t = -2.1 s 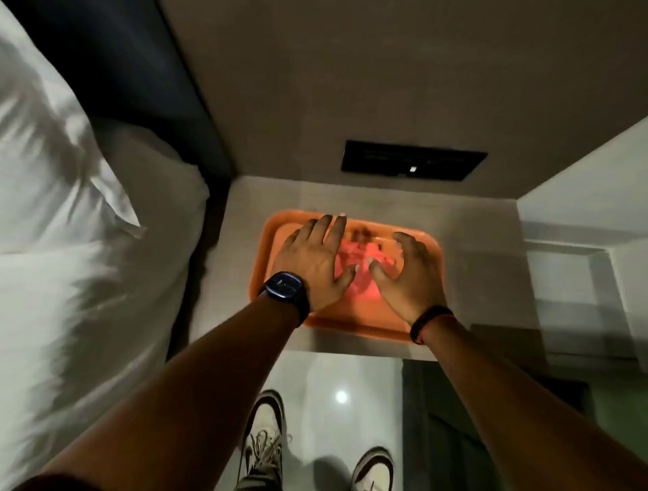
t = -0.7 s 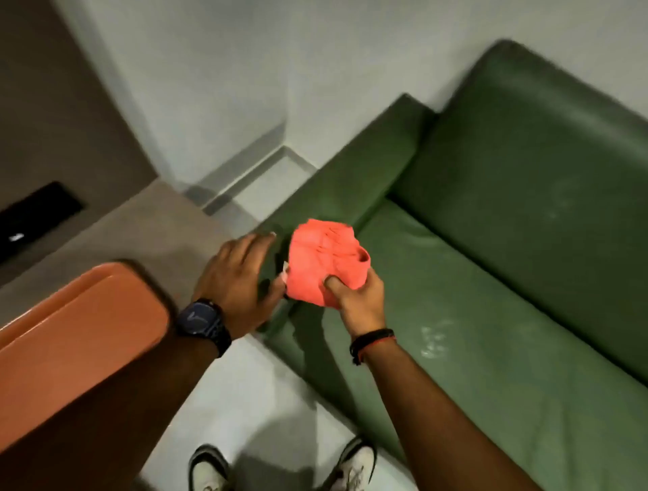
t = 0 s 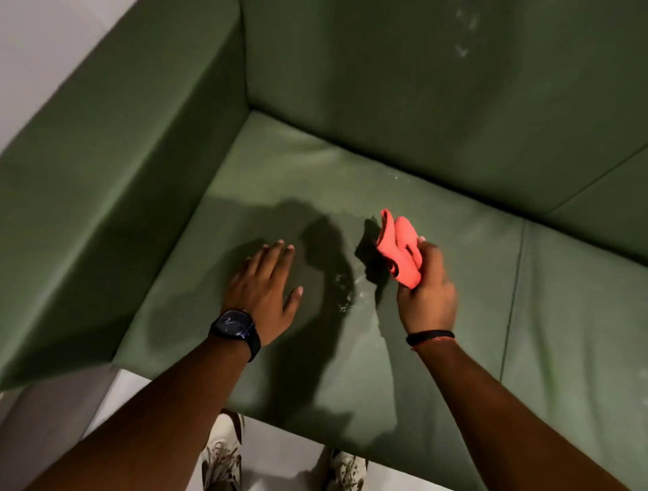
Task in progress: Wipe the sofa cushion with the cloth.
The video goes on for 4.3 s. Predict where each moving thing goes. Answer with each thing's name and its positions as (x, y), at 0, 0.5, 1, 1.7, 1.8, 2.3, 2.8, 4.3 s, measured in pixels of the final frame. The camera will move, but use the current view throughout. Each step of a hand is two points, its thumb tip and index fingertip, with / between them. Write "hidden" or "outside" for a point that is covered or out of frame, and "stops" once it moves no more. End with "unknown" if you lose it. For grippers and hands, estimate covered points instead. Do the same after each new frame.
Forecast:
folded coral-orange cloth: (400, 249) (363, 276) (340, 311) (335, 297) (344, 286) (395, 256) (381, 262) (460, 170)
left hand: (297, 288)/(288, 247) (309, 291)/(298, 254) (298, 287)/(292, 251) (296, 284)/(293, 250) (296, 286)/(292, 250) (333, 268)/(329, 233) (333, 265)/(329, 231) (382, 171)/(374, 139)
right hand: (405, 272)/(415, 245) (361, 305)/(358, 268) (348, 339)/(337, 308) (342, 319)/(328, 295) (357, 305)/(340, 279) (396, 279)/(390, 245) (380, 286)/(375, 255) (475, 174)/(471, 143)

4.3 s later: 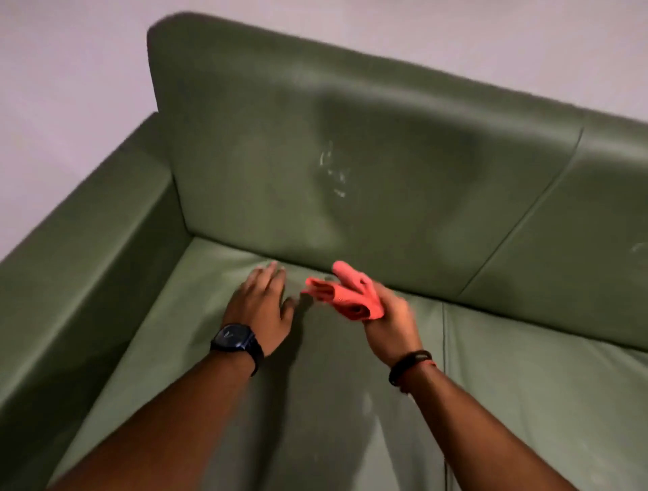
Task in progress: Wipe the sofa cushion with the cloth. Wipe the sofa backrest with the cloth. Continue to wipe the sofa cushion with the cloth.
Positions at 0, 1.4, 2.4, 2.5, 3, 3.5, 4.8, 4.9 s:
folded coral-orange cloth: (346, 293) (326, 178) (333, 190) (324, 201) (327, 239) (470, 251) outside outside
left hand: (288, 297)/(280, 270) (285, 131)/(272, 76) (285, 131)/(272, 76) (286, 129)/(272, 74) (285, 131)/(273, 75) (427, 193)/(418, 137) (569, 469)/(551, 417) (569, 471)/(551, 419)
right hand: (357, 295)/(349, 272) (329, 195)/(320, 170) (335, 207)/(329, 179) (325, 227)/(317, 197) (337, 258)/(322, 233) (476, 281)/(474, 245) outside/(635, 487) outside/(642, 485)

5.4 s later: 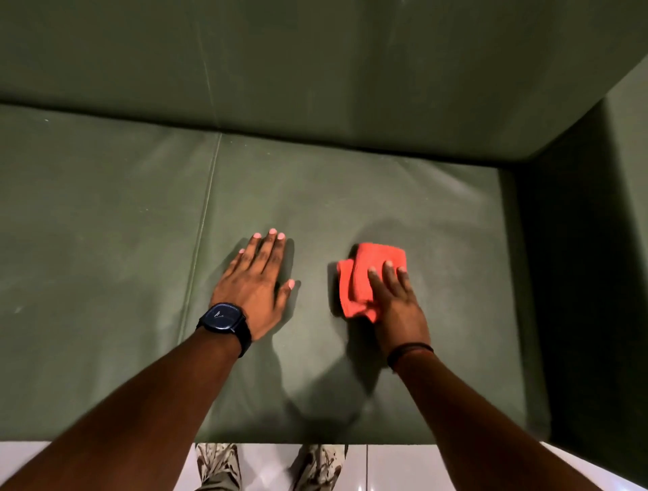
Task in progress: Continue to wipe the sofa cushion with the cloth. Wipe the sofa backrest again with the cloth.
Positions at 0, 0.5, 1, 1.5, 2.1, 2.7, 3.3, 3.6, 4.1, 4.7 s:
folded coral-orange cloth: (371, 280) (359, 275) (366, 298) (366, 271) (344, 303) (386, 200) outside (376, 8) outside outside
left hand: (289, 278)/(278, 232) (303, 279)/(292, 236) (298, 288)/(285, 246) (294, 292)/(281, 250) (291, 291)/(280, 247) (286, 190)/(271, 156) (282, 21)/outside (278, 21)/outside (277, 22)/outside (276, 13)/outside
right hand: (367, 304)/(373, 263) (351, 299)/(356, 264) (369, 328)/(367, 287) (355, 298)/(363, 264) (356, 331)/(348, 292) (417, 234)/(403, 224) outside (385, 37)/outside outside outside

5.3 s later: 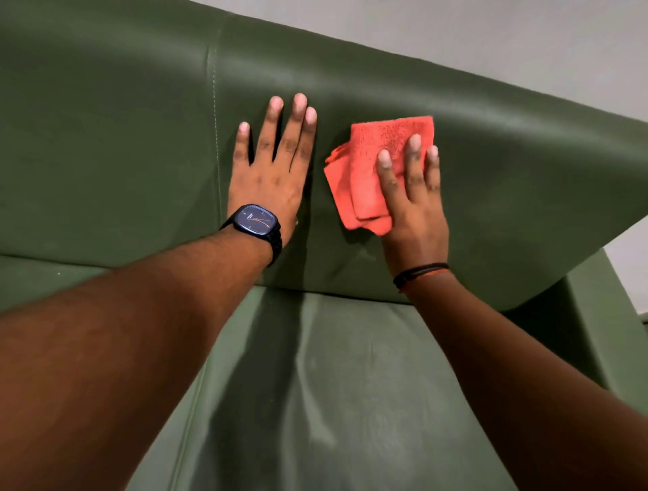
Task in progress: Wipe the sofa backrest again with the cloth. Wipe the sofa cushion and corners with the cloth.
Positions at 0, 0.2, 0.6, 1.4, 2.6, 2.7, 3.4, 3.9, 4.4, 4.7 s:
folded coral-orange cloth: (379, 172) (425, 128) (391, 208) (324, 322) (302, 434) (308, 447) (41, 446) outside outside (29, 423)
left hand: (288, 191)/(306, 110) (281, 203)/(305, 112) (276, 201)/(303, 112) (279, 257)/(292, 198) (229, 454)/(229, 402) (231, 472)/(231, 415) outside outside outside outside
right hand: (380, 193)/(387, 154) (413, 155)/(443, 114) (393, 233)/(403, 189) (335, 354)/(342, 308) (307, 466)/(304, 416) (316, 490)/(313, 433) (44, 480)/(54, 422) outside outside (15, 466)/(30, 411)

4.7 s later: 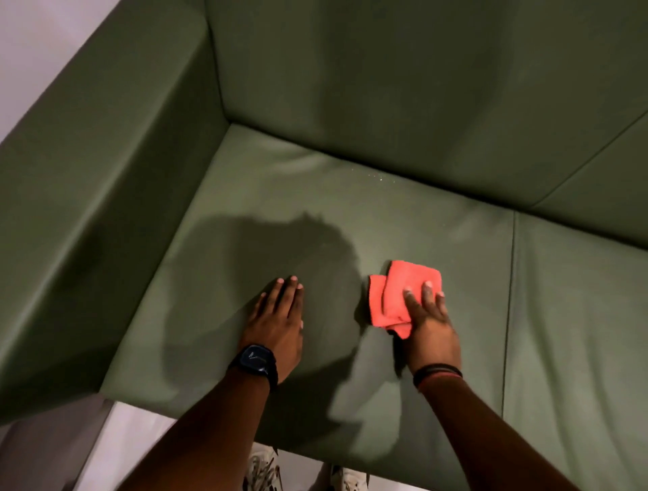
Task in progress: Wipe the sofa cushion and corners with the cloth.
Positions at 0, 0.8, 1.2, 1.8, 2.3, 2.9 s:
folded coral-orange cloth: (404, 297) (388, 185) (362, 192) (380, 196) (392, 192) hidden
left hand: (299, 317)/(298, 279) (321, 256)/(320, 221) (321, 218)/(313, 186) (316, 230)/(307, 195) (347, 226)/(337, 179) unknown
right hand: (398, 326)/(403, 287) (386, 210)/(396, 178) (376, 209)/(363, 181) (384, 219)/(381, 192) (398, 212)/(398, 177) unknown

